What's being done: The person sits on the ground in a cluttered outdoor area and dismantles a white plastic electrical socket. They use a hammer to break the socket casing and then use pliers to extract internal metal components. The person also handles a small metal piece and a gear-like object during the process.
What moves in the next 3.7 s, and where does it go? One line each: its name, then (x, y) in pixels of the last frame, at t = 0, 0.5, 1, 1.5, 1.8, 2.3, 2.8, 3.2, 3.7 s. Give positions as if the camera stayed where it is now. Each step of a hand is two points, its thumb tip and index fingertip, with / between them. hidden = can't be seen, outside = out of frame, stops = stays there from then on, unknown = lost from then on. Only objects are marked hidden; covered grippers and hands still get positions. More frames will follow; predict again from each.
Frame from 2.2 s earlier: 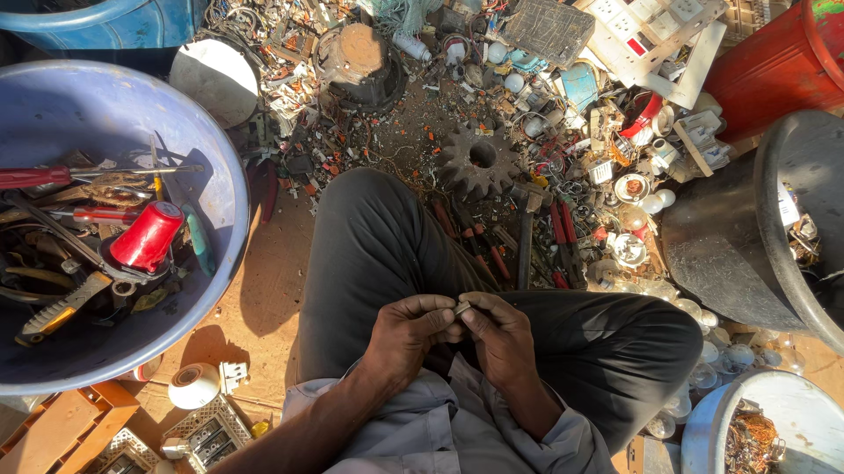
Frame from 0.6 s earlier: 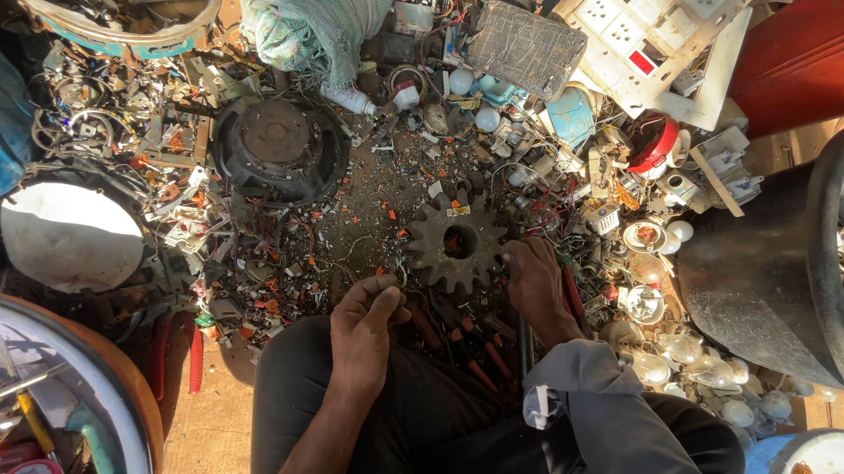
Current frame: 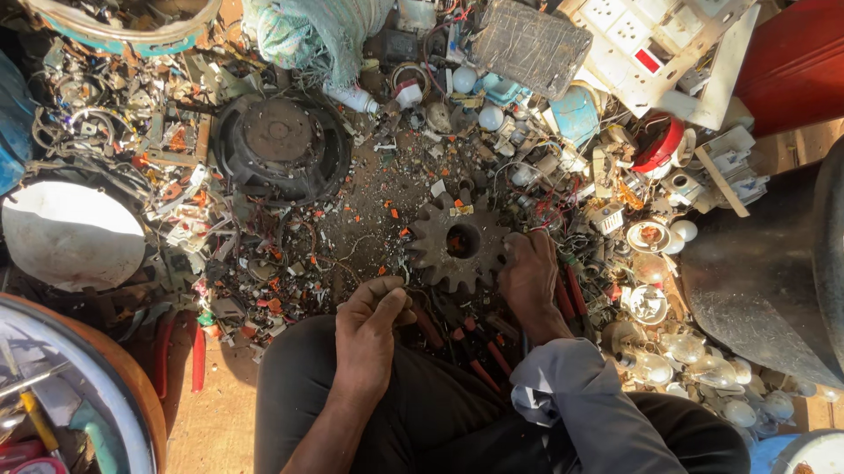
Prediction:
small metal piece: hidden hidden hidden (494, 377) (486, 417) (481, 410) (479, 410) (470, 393) (381, 463)
left hand: (394, 291)/(401, 283) (393, 295)/(401, 288) (389, 291)/(397, 285) (495, 404)/(500, 363) (489, 405)/(492, 401) (471, 403)/(486, 400) (474, 404)/(485, 399) (458, 393)/(464, 388) outside/(372, 466)
right hand: (506, 264)/(501, 247) (503, 255)/(494, 256) (517, 253)/(515, 246) (506, 367)/(490, 361) (495, 409)/(482, 404) (486, 393)/(474, 390) (484, 393)/(474, 392) (480, 409)/(473, 385) (397, 471)/(383, 441)

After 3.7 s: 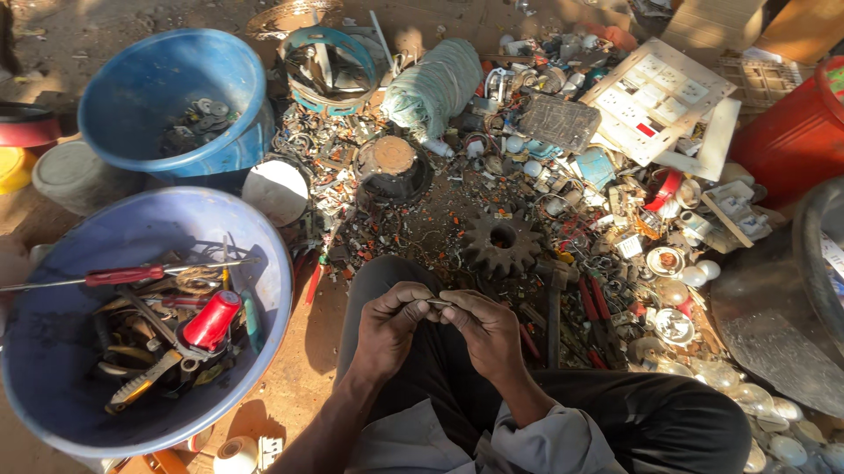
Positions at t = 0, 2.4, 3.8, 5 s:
small metal piece: (438, 303) (473, 246) (514, 251) (482, 249)
metal hammer: (554, 305) (554, 305) (554, 305) (535, 252)
left hand: (424, 306)/(432, 299) (485, 246)/(482, 238) (508, 254)/(509, 251) (483, 248)/(481, 248)
right hand: (447, 312)/(441, 295) outside (519, 262)/(522, 257) (529, 284)/(549, 255)

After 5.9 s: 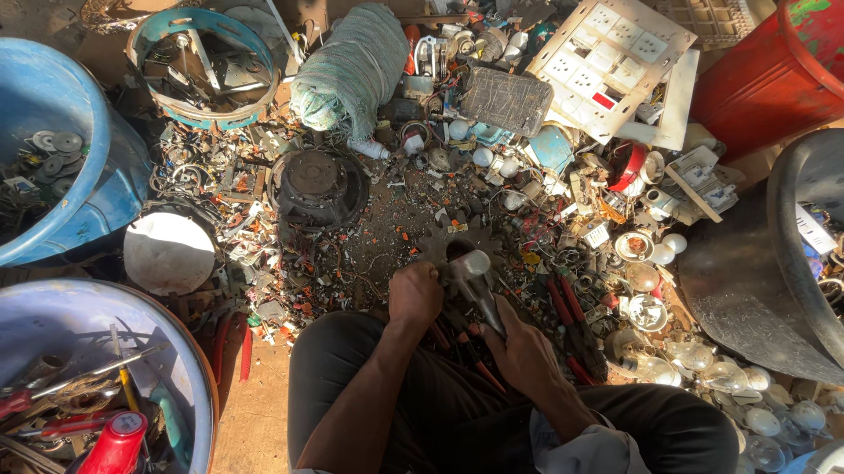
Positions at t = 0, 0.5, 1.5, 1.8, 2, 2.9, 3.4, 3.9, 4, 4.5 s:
small metal piece: (437, 271) (435, 274) (489, 313) (479, 304) (472, 298) (446, 274) (435, 273) stops
metal hammer: (483, 298) (486, 294) (518, 324) (518, 324) (518, 324) (518, 324) (512, 327) (500, 310) (481, 299) (489, 300)
left hand: (435, 273)/(435, 274) (433, 271)/(434, 271) (487, 306)/(488, 296) (494, 328)/(497, 303) (485, 307)/(487, 309) (453, 274)/(444, 260) (441, 272)/(431, 268) (442, 271)/(434, 277) stops
right hand: (488, 331)/(501, 295) (486, 327)/(497, 292) (493, 322)/(493, 314) (491, 326)/(498, 330) (545, 307)/(535, 316) outside (493, 318)/(498, 323) (482, 319)/(486, 322) (475, 310)/(482, 318) (476, 312)/(483, 317)

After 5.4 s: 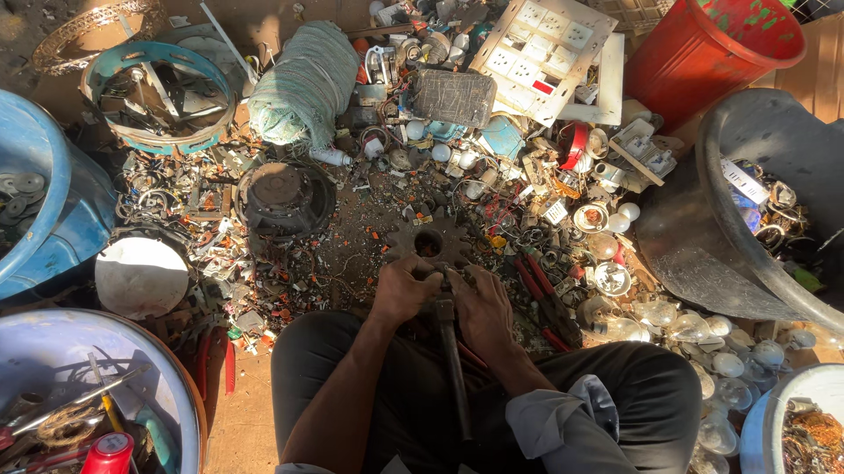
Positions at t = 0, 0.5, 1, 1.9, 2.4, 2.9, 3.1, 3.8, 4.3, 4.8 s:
small metal piece: (442, 273) (447, 294) (413, 268) (414, 261) (415, 261) (419, 259) (415, 265) (414, 265) (421, 262) (454, 301)
metal hammer: (448, 340) (448, 340) (448, 340) (464, 339) (451, 282) (465, 273) (476, 277) (464, 282) (465, 335) (478, 352)
left hand: (437, 276)/(432, 274) (450, 288)/(440, 284) (419, 267)/(410, 259) (411, 268)/(407, 263) (412, 275)/(405, 253) (414, 272)/(410, 259) (411, 276)/(406, 258) (409, 268)/(407, 264) (423, 260)/(424, 250) (457, 290)/(455, 300)
right hand: (456, 292)/(453, 273) (454, 305)/(457, 305) (788, 364)/(785, 370) (450, 327)/(455, 332) (453, 310)/(471, 265) (460, 301)/(481, 259) (463, 305)/(487, 266) (458, 300)/(475, 266) (458, 339)/(468, 335) (459, 315)/(459, 309)

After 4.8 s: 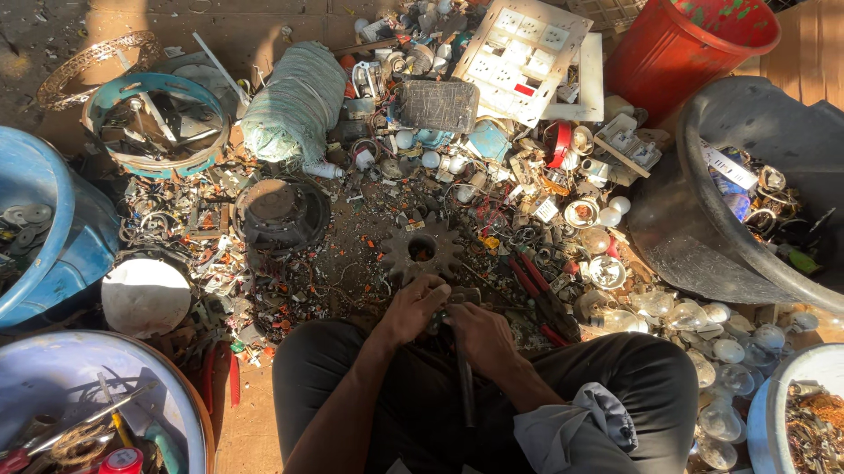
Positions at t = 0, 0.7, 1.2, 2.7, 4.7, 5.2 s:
small metal piece: (444, 304) (427, 301) (447, 297) (451, 309) hidden hidden
left hand: (446, 293)/(447, 303) (428, 290)/(426, 311) (447, 291)/(436, 316) (447, 302)/(440, 315) (351, 257)/(351, 253) (207, 251)/(200, 239)
right hand: (450, 318)/(450, 312) (438, 329)/(442, 327) (457, 303)/(442, 302) (459, 302)/(447, 301) (690, 306)/(706, 295) (447, 338)/(443, 324)

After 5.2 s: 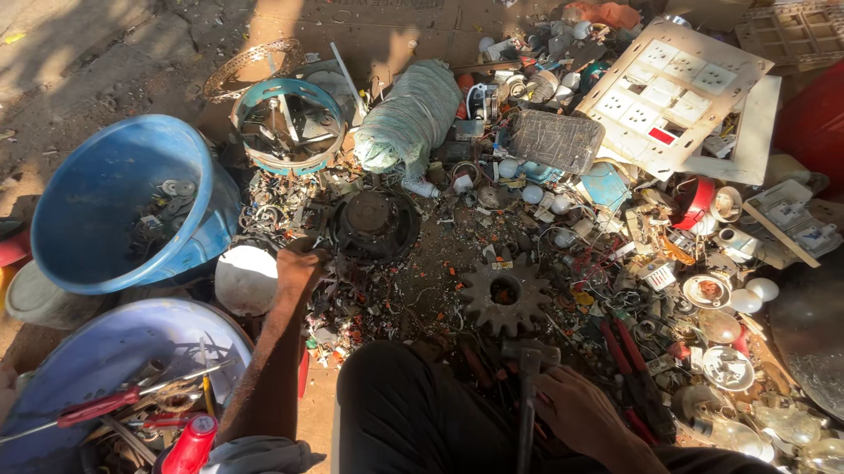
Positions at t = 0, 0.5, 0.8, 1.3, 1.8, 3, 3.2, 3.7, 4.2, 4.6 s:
white plastic socket adapter: (463, 183) (463, 183) (463, 183) (463, 183) (479, 203) (496, 352) (495, 349) (513, 351) (530, 338) (546, 347)
left hand: (321, 253)/(317, 240) (510, 320)/(504, 297) (470, 245)/(465, 240) (463, 197)/(456, 185) (482, 188)/(484, 180) (495, 355)/(514, 347) (496, 358)/(510, 359) (511, 359)/(531, 365) (506, 356)/(534, 356) (515, 360)/(542, 358)
right hand: (531, 400)/(529, 383) (559, 352)/(546, 335) (792, 255)/(768, 251) (555, 405)/(550, 382) (550, 366)/(546, 351) (529, 441)/(527, 434) (531, 441)/(537, 431) (522, 430)/(546, 389) (571, 388)/(544, 380) (575, 376)/(541, 373)

